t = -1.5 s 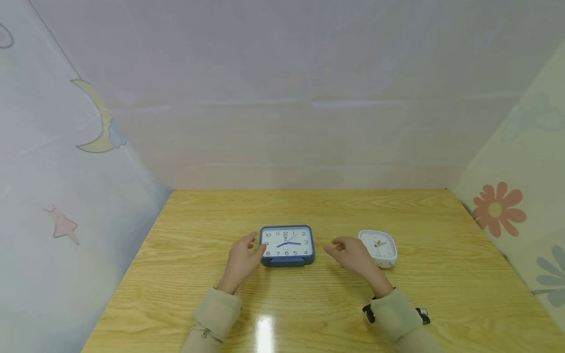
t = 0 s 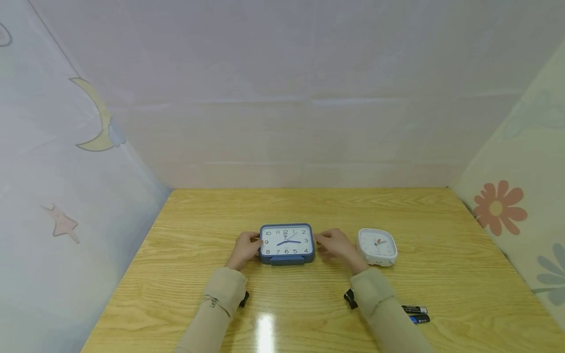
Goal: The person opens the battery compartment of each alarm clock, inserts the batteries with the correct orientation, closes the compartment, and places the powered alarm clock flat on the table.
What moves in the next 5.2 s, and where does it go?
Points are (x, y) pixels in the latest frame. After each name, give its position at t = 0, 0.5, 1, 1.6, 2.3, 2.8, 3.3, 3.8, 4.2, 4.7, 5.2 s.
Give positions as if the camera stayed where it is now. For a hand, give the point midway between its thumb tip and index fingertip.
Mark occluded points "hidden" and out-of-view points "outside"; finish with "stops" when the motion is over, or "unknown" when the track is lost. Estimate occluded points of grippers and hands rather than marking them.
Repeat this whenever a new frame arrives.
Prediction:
right hand: (321, 238) (317, 237) (316, 238) (318, 237) (320, 233) (320, 232) (321, 230) (320, 226) (320, 224) (319, 221) (319, 219)

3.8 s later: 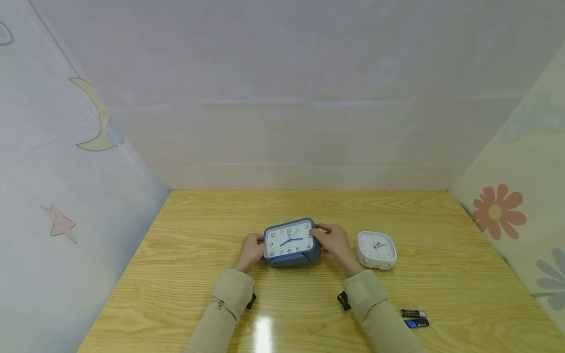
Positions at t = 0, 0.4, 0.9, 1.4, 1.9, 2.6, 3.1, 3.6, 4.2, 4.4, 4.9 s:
left hand: (271, 244) (271, 245) (272, 245) (272, 246) (277, 246) (279, 238) (285, 235) (289, 230) stops
right hand: (320, 228) (319, 226) (318, 223) (318, 221) (317, 219) (315, 218) (314, 218) (312, 217) (308, 216) (307, 218) (303, 224)

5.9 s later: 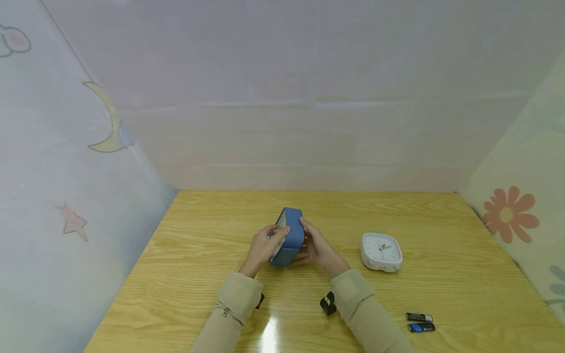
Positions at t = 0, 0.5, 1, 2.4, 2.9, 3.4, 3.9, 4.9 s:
blue rectangular alarm clock: (288, 237) (291, 237) (296, 238) stops
right hand: (301, 226) (305, 226) (309, 226) (310, 226) (310, 227) (308, 227) (308, 225) (311, 231)

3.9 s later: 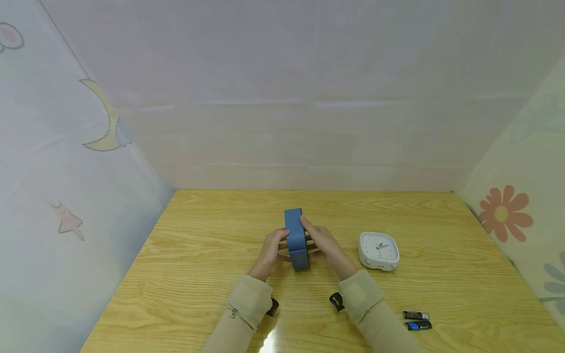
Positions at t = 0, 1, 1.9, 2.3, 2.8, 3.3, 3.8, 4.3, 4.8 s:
left hand: (295, 230) (297, 232) (297, 231) (295, 231) (292, 234) (290, 233) (284, 232) (277, 238) (271, 240)
right hand: (306, 224) (310, 230) (312, 236) (312, 238) (311, 242) (311, 243) (309, 243) (308, 243) (312, 240)

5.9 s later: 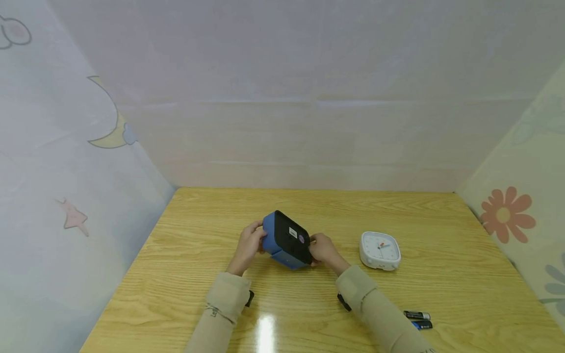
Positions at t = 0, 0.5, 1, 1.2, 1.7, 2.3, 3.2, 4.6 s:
left hand: (273, 227) (278, 227) (275, 228) (274, 228) (274, 232) (275, 236) (276, 244) (274, 246)
right hand: (315, 247) (319, 248) (322, 246) (323, 245) (324, 244) (326, 242) (325, 240) (319, 234)

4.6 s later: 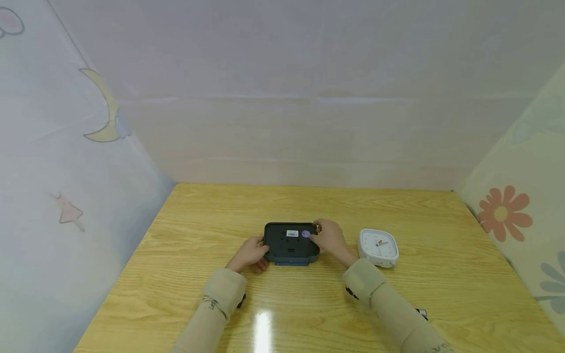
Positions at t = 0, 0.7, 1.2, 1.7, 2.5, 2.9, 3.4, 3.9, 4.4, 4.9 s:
right hand: (317, 232) (296, 247) (296, 251) (296, 251) (297, 252) (297, 251) (296, 251) (296, 250) (298, 248) (298, 245)

